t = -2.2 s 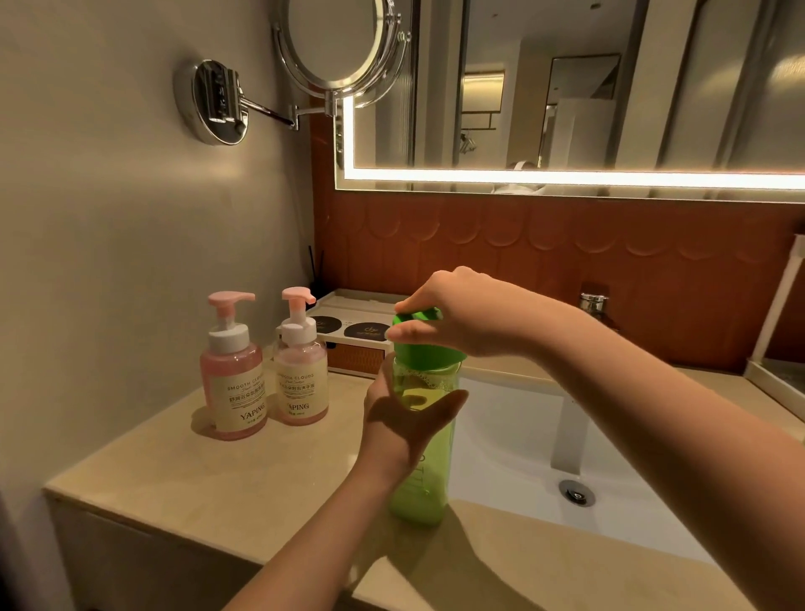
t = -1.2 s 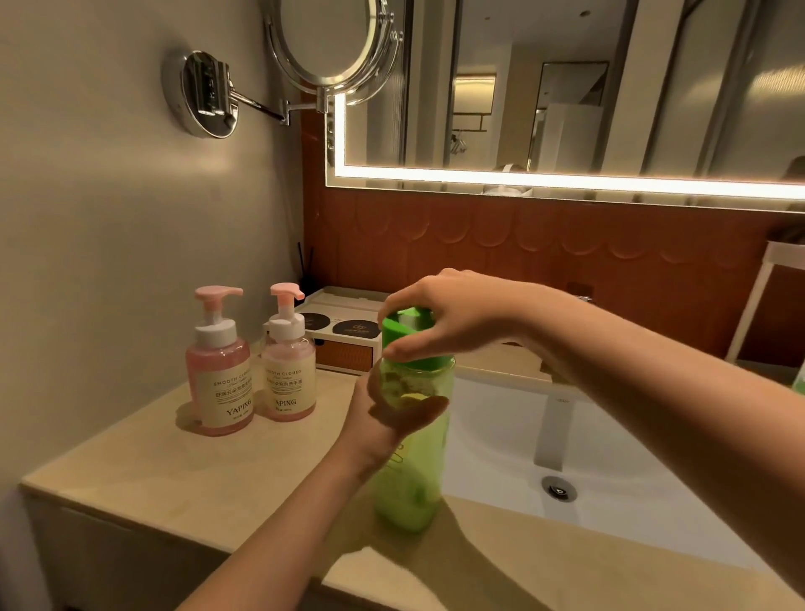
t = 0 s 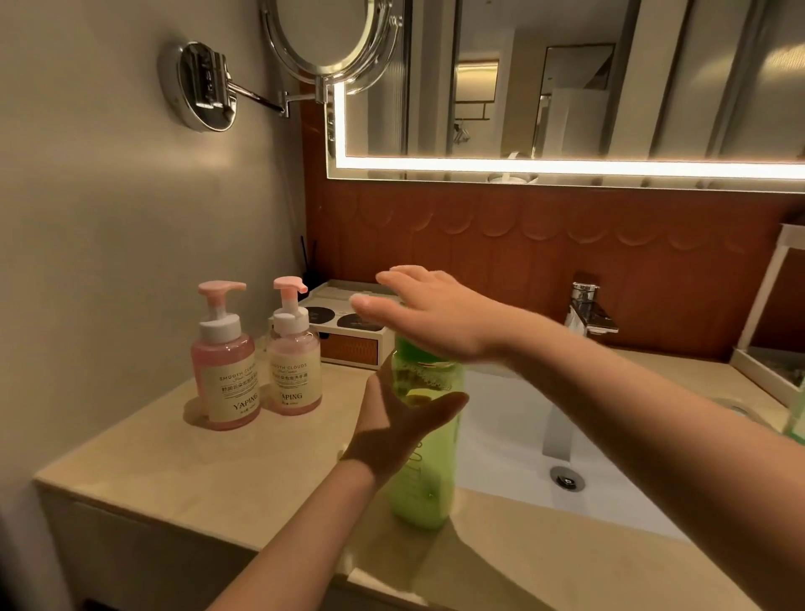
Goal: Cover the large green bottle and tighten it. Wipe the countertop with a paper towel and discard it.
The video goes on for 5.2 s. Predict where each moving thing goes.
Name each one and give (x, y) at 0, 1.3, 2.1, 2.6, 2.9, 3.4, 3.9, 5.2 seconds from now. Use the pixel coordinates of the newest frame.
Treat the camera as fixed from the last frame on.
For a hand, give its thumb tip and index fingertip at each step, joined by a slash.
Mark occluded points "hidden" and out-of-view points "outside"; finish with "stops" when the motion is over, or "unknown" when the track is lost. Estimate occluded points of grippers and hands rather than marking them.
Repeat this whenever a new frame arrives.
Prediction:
green translucent bottle: (425, 437) (438, 436) (420, 426) (373, 367) (368, 347) (358, 339) (363, 344) hidden
green bottle cap: (421, 348) (436, 345) (406, 330) (370, 296) (362, 284) (358, 280) (361, 280) hidden
left hand: (480, 408)/(448, 361) (488, 397)/(453, 353) (463, 383)/(427, 340) (401, 344)/(357, 307) (379, 337)/(354, 314) (377, 339)/(315, 305) (474, 415)/(469, 391) outside
right hand: (353, 295)/(373, 292) (389, 313)/(386, 300) (365, 296)/(421, 320) (362, 303)/(362, 271) (357, 290)/(357, 261) (374, 302)/(383, 260) (502, 397)/(489, 384) outside

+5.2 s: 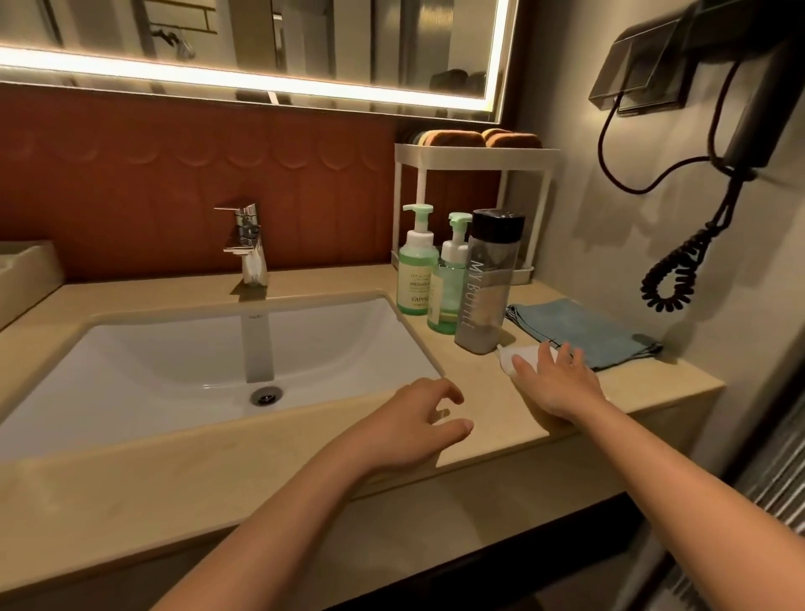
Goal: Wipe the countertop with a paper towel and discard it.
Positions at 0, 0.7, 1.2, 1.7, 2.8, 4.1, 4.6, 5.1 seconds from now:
white paper towel: (528, 362) (460, 430) (458, 428) (477, 375) (475, 374) outside outside outside
left hand: (476, 413)/(470, 390) (453, 409)/(447, 374) (454, 449)/(448, 397) (479, 390)/(467, 355) (487, 392)/(466, 357) outside outside outside
right hand: (515, 355)/(542, 339) (445, 426)/(421, 397) (469, 443)/(460, 416) (481, 380)/(487, 372) (482, 381)/(473, 359) outside outside outside

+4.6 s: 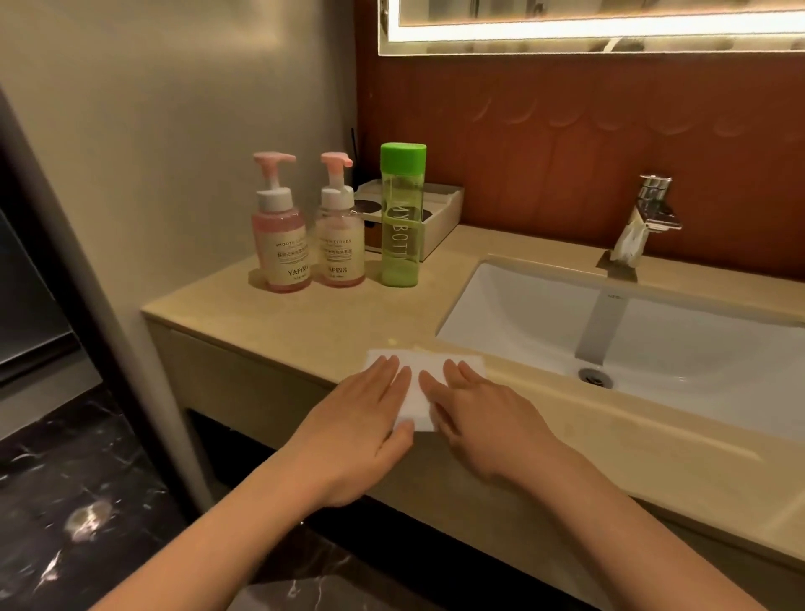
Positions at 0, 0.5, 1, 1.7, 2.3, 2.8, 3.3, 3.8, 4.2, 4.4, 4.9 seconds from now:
white paper towel: (419, 383) (363, 313) (318, 310) (303, 341) (419, 366) (648, 463) outside outside outside outside outside
left hand: (411, 422)/(414, 355) (358, 319)/(353, 291) (310, 316)/(308, 289) (297, 348)/(292, 311) (419, 390)/(425, 343) (723, 567)/(719, 459) outside outside outside outside outside
right hand: (427, 397)/(414, 358) (363, 313)/(358, 297) (318, 311)/(312, 296) (304, 344)/(288, 318) (428, 382)/(414, 343) (732, 523)/(686, 453) outside outside outside outside outside

